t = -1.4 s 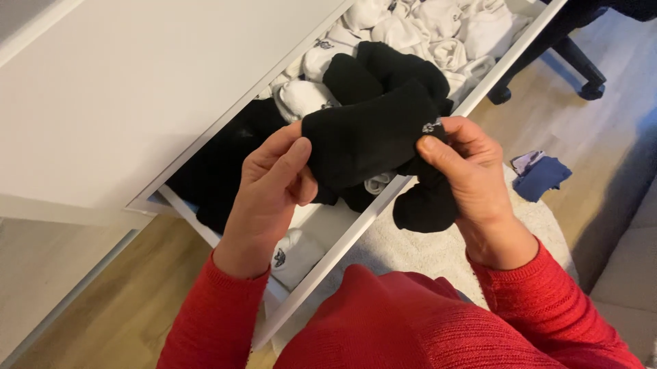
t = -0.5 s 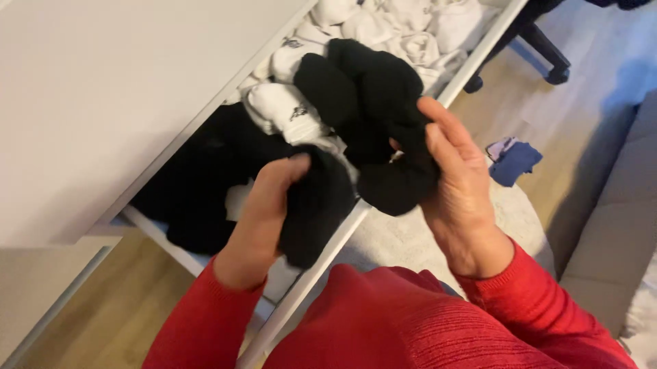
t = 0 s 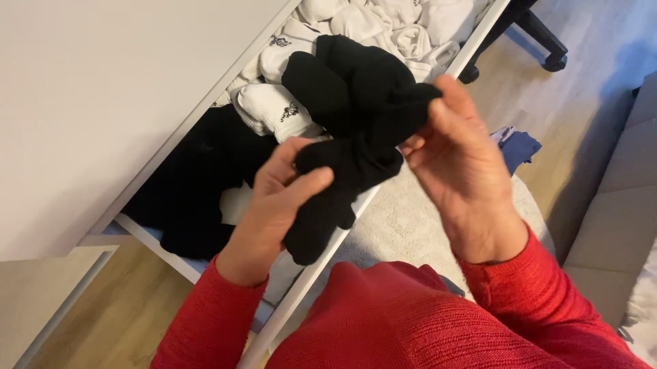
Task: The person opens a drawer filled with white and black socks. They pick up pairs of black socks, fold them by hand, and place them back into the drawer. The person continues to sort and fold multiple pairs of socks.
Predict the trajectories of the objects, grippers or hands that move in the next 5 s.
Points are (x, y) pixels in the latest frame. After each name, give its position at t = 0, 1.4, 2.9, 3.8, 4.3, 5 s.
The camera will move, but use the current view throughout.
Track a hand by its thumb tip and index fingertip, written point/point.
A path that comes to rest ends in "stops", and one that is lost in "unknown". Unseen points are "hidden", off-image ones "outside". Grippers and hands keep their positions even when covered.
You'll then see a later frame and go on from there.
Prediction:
folded black socks with white logo: (326, 195) (336, 62) stops
pair of plain black socks: (398, 123) (483, 148) (446, 258) (466, 191) (487, 183) (465, 231)
left hand: (330, 175)/(332, 154) (434, 205)/(441, 178) (411, 209)/(412, 191) (405, 177)/(402, 162) (407, 166)/(399, 152) (460, 222)/(460, 200)
right hand: (438, 112)/(431, 87) (525, 164)/(517, 147) (438, 257)/(436, 261) (533, 191)/(546, 174) (577, 185)/(598, 182) (466, 166)/(464, 172)

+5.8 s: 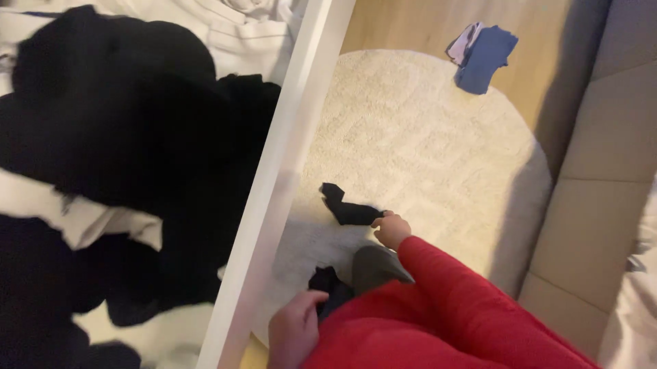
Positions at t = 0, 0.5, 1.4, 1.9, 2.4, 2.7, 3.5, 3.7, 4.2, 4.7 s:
pair of plain black socks: (334, 251) (326, 230) (351, 318) outside outside (310, 357) (422, 288) (378, 273) (368, 293) (411, 215)
left hand: (313, 304)/(322, 296) (313, 296)/(321, 283) outside unknown
right hand: (376, 232)/(373, 226) (361, 219)/(360, 213) (423, 251)/(426, 218) unknown

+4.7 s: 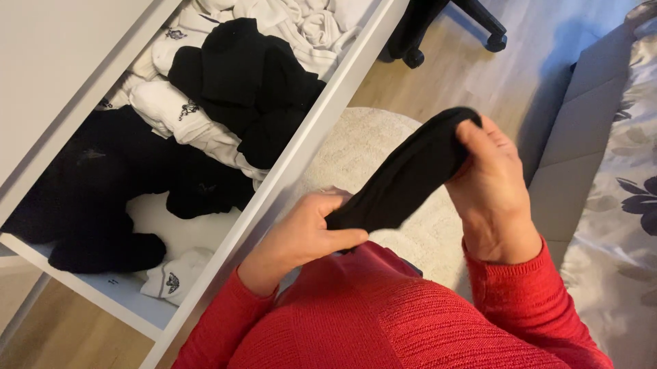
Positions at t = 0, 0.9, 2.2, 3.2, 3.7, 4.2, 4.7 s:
pair of plain black socks: (406, 176) (358, 203) (387, 198) (364, 178) (360, 175) (367, 183) (368, 201)
left hand: (362, 233)/(350, 231) (346, 227)/(363, 187) (365, 231)/(373, 208) (361, 209)/(356, 181) (363, 202)/(359, 181) (342, 203)/(355, 191) (348, 207)/(353, 199)
right hand: (461, 126)/(453, 122) (388, 200)/(392, 177) (403, 165)/(419, 147) (373, 197)/(375, 169) (350, 208)/(374, 176) (386, 187)/(386, 176) (384, 174)/(398, 163)

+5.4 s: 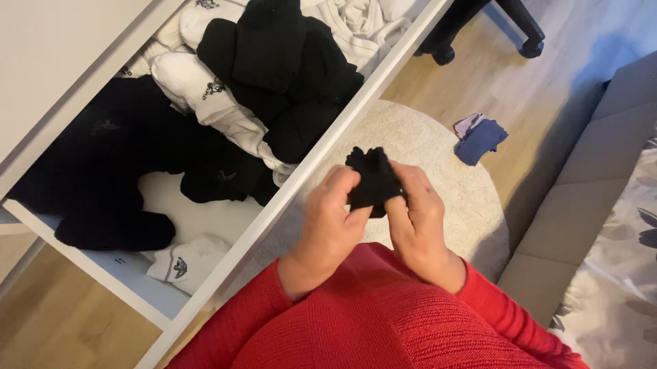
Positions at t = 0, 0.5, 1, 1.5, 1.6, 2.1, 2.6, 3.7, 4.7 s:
pair of plain black socks: (372, 180) (385, 190) (366, 203) (375, 203) (375, 207) (323, 231) (300, 88) stops
black sock bundle with grey logo: (224, 175) (224, 175) (224, 175) (224, 175) (224, 175) (224, 175) (224, 175) (224, 179) outside
black sock bundle with grey emblem: (105, 136) (105, 136) (105, 136) (105, 136) (105, 136) (105, 136) (105, 136) (112, 152) (68, 190)
left hand: (372, 197)/(357, 184) (365, 190)/(377, 187) (357, 191)/(369, 183) (366, 217)/(346, 213) (362, 224)/(342, 221) (320, 257)/(292, 251) outside/(219, 354) (138, 167)/(138, 122) (110, 236)/(66, 211)
right hand: (384, 197)/(384, 163) (403, 175)/(396, 165) (398, 210)/(383, 201) (426, 147)/(418, 171) (431, 145)/(423, 168) (326, 245)/(323, 192) (322, 90)/(329, 42) (242, 190)/(248, 164) outside

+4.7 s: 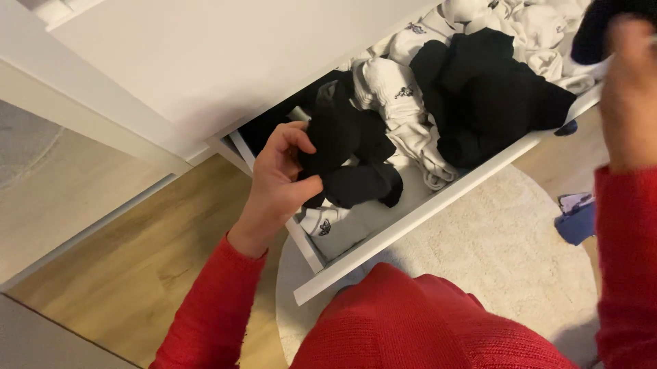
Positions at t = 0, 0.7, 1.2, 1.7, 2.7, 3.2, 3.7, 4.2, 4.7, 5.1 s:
black sock bundle with grey logo: (606, 29) (542, 62) stops
black sock bundle with grey emblem: (331, 131) (397, 138) (438, 146) (441, 166) (448, 188) (369, 228) (366, 235) (410, 160) (521, 10) (492, 26)
pair of charcoal socks: (354, 184) (427, 187) (491, 197) (501, 198) (519, 269) (516, 143) (532, 98) (595, 149) (593, 176) (593, 158)
left hand: (319, 180)/(308, 148) (386, 162)/(364, 139) (412, 153)/(417, 118) (427, 187)/(436, 133) (425, 231)/(424, 230) (369, 283)/(359, 270) (360, 272)/(346, 261) (382, 197)/(386, 165) (474, 67)/(525, 18) (570, 202)/(601, 144)
right hand: (618, 46)/(618, 33) (413, 205)/(427, 169) (491, 179)/(466, 147) (494, 168)/(498, 153) (504, 231)/(488, 219) (553, 133)/(524, 103) (563, 95)/(566, 72) (624, 141)/(622, 95) (641, 183)/(646, 187) (592, 203)/(615, 163)

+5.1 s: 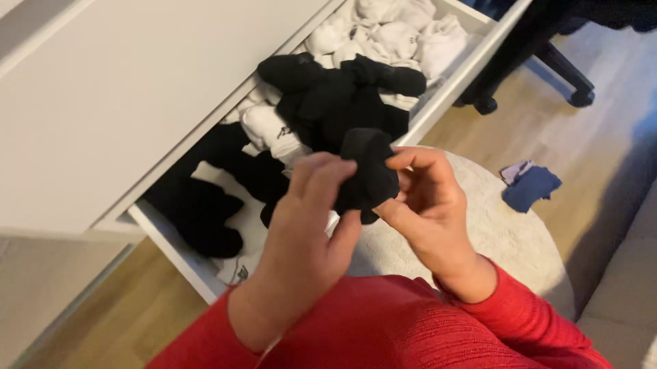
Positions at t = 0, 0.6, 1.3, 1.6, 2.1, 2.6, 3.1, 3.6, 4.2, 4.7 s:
pair of charcoal socks: (365, 170) (423, 215) (470, 220) (438, 198) (450, 177) (436, 235) (437, 206) (430, 220) (440, 247) (451, 244)
left hand: (358, 213)/(348, 164) (389, 207)/(407, 197) (421, 210)/(437, 170) (417, 176)/(432, 150) (393, 170)/(438, 144) (408, 184)/(411, 182) (435, 210)/(425, 190) (405, 205)/(404, 173) (401, 220)/(413, 204) (431, 242)/(459, 225)
right hand: (386, 205)/(394, 165) (456, 194)/(446, 210) (473, 259)/(478, 222) (482, 235)/(480, 198) (526, 201)/(535, 183) (411, 276)/(431, 265) (456, 209)/(466, 207) (439, 239)/(438, 235) (448, 241)/(445, 248) (431, 234)/(426, 226)

